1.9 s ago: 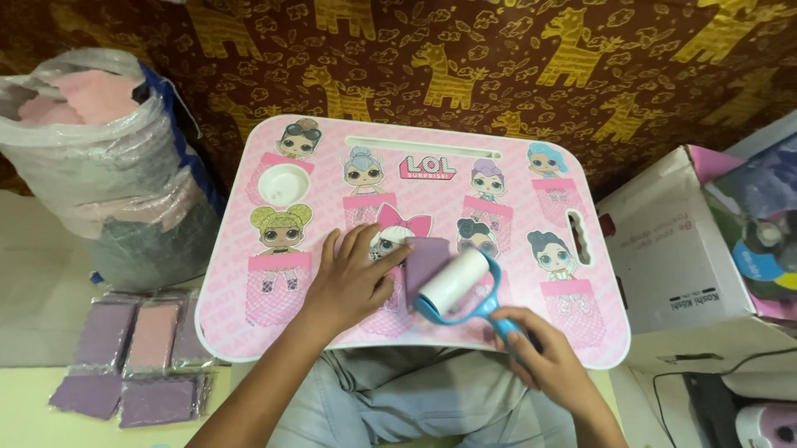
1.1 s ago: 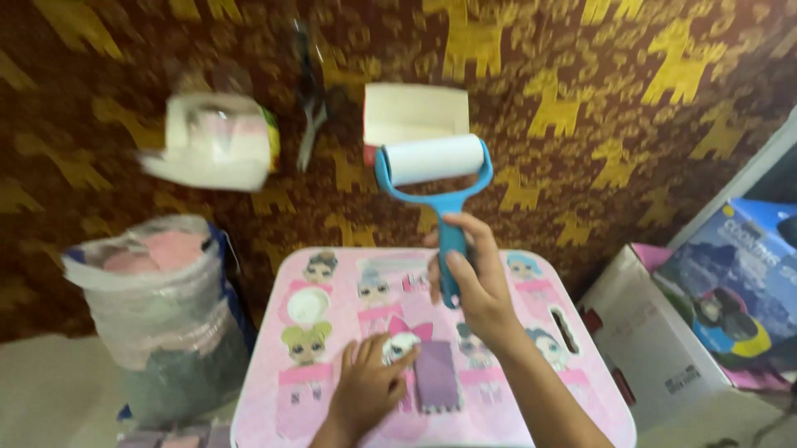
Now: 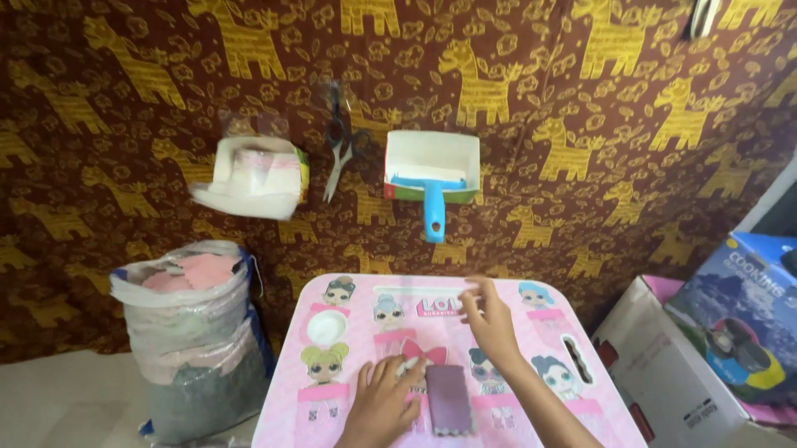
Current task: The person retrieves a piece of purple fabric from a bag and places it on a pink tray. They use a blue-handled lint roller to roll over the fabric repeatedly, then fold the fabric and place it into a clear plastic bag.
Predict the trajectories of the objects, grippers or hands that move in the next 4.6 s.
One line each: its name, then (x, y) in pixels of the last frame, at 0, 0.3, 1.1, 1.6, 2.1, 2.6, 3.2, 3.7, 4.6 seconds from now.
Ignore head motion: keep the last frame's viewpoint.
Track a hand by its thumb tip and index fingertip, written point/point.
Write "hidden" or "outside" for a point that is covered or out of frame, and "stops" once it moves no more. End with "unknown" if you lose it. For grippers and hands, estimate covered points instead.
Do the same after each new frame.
small clear plastic bag: hidden hidden hidden hidden (261, 160) (242, 133) (312, 213) (400, 331) (427, 370)
left hand: (414, 398)/(423, 358) (409, 387)/(414, 357) (295, 182)/(287, 201) (270, 168)/(282, 177) (253, 128)/(276, 150) (217, 84)/(224, 87) (320, 255)/(336, 251) (409, 391)/(415, 379) (418, 349)/(422, 352)
right hand: (466, 294)/(465, 283) (469, 343)/(461, 332) (464, 342)/(459, 337) (466, 341)/(461, 336) (466, 339)/(458, 334) (467, 339)/(460, 331) (443, 365)/(438, 339) (411, 346)/(401, 328) (468, 342)/(450, 345)

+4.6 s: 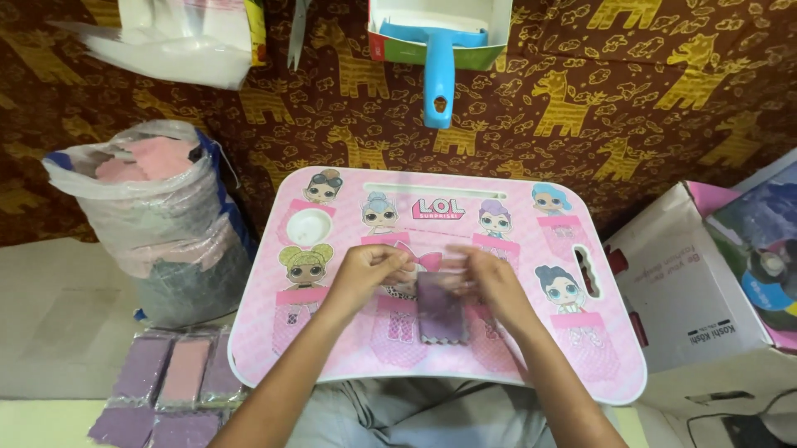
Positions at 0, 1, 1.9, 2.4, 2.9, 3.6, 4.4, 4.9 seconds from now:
folded purple fabric: (441, 307) (482, 254) (459, 222) (443, 239) (442, 242) (442, 250) (428, 235) (441, 213)
small clear plastic bag: (417, 276) (417, 258) (418, 273) (407, 289) (409, 293) (408, 290) (415, 269) (419, 232)
left hand: (408, 255)/(413, 257) (402, 249)/(407, 248) (429, 253)/(428, 250) (421, 243)/(427, 248) (421, 238)/(429, 245) (424, 241)/(430, 244) (416, 230)/(420, 228) (408, 221)/(403, 209)
right hand: (466, 250)/(446, 251) (491, 242)/(497, 231) (465, 216)/(472, 199) (445, 235)/(443, 216) (444, 238)/(438, 222) (437, 247)/(431, 233) (439, 248)/(429, 235) (451, 226)/(454, 213)

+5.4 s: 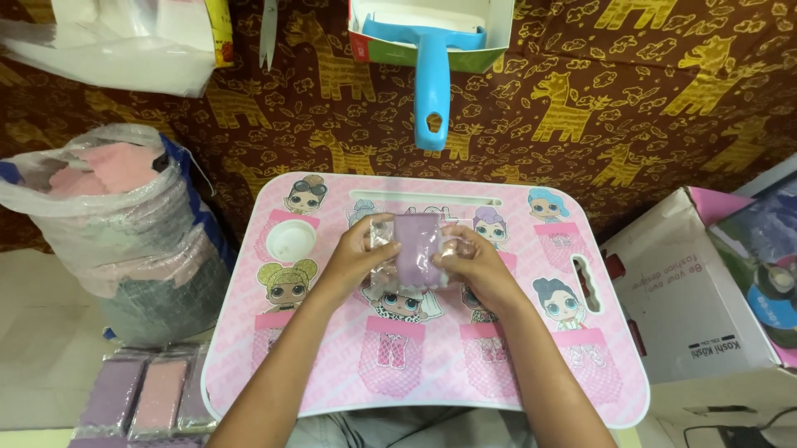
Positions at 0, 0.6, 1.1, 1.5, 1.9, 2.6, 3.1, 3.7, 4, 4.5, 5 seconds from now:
folded purple fabric: (418, 250) (412, 257) (408, 260) (391, 234) (413, 251) (419, 253) (422, 253) (417, 250) (418, 245) (413, 240) (419, 221)
small clear plastic bag: (415, 253) (420, 257) (425, 260) (412, 221) (419, 229) (420, 243) (422, 248) (418, 247) (418, 243) (413, 239) (419, 220)
left hand: (403, 243)/(395, 215) (413, 257)/(409, 221) (417, 257)/(412, 222) (391, 229)/(378, 211) (391, 232)/(389, 220) (389, 226)/(395, 222) (385, 232)/(390, 219) (389, 237)/(390, 225) (390, 236)/(383, 208) (387, 228)/(378, 194) (417, 257)/(419, 229)
right hand: (430, 259)/(437, 235) (424, 268)/(430, 250) (419, 274)/(426, 256) (469, 221)/(446, 216) (451, 230)/(442, 223) (456, 233)/(446, 223) (463, 231)/(456, 222) (452, 243)/(452, 229) (450, 243)/(452, 213) (441, 246)/(442, 229) (430, 250)/(437, 225)

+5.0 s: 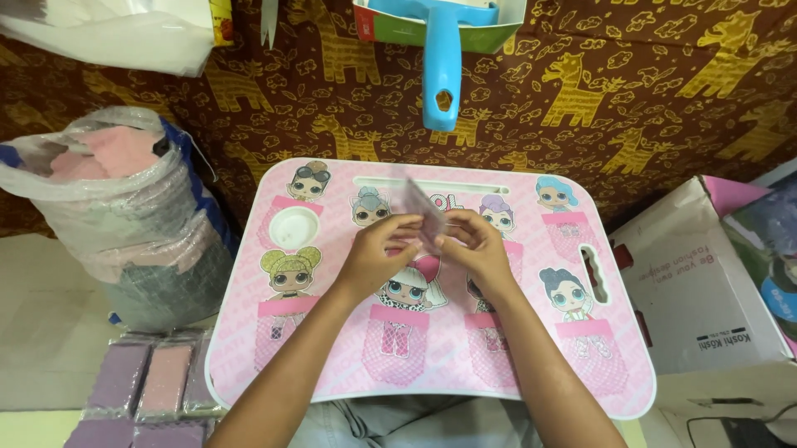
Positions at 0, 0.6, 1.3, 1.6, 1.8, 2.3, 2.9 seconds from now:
folded purple fabric: (423, 212) (424, 214) (418, 218) (417, 219) (412, 217) (277, 228) (69, 443)
small clear plastic bag: (423, 210) (422, 213) (417, 217) (417, 218) (412, 216) (274, 228) (69, 443)
left hand: (421, 248)/(423, 219) (404, 237)/(402, 221) (392, 225)/(389, 211) (396, 226)/(385, 208) (390, 223)/(378, 207) (249, 249)/(234, 242) outside
right hand: (434, 241)/(441, 215) (442, 231)/(426, 226) (449, 226)/(450, 209) (449, 227)/(449, 209) (448, 227)/(448, 210) (451, 223)/(449, 216) (483, 269)/(457, 242)

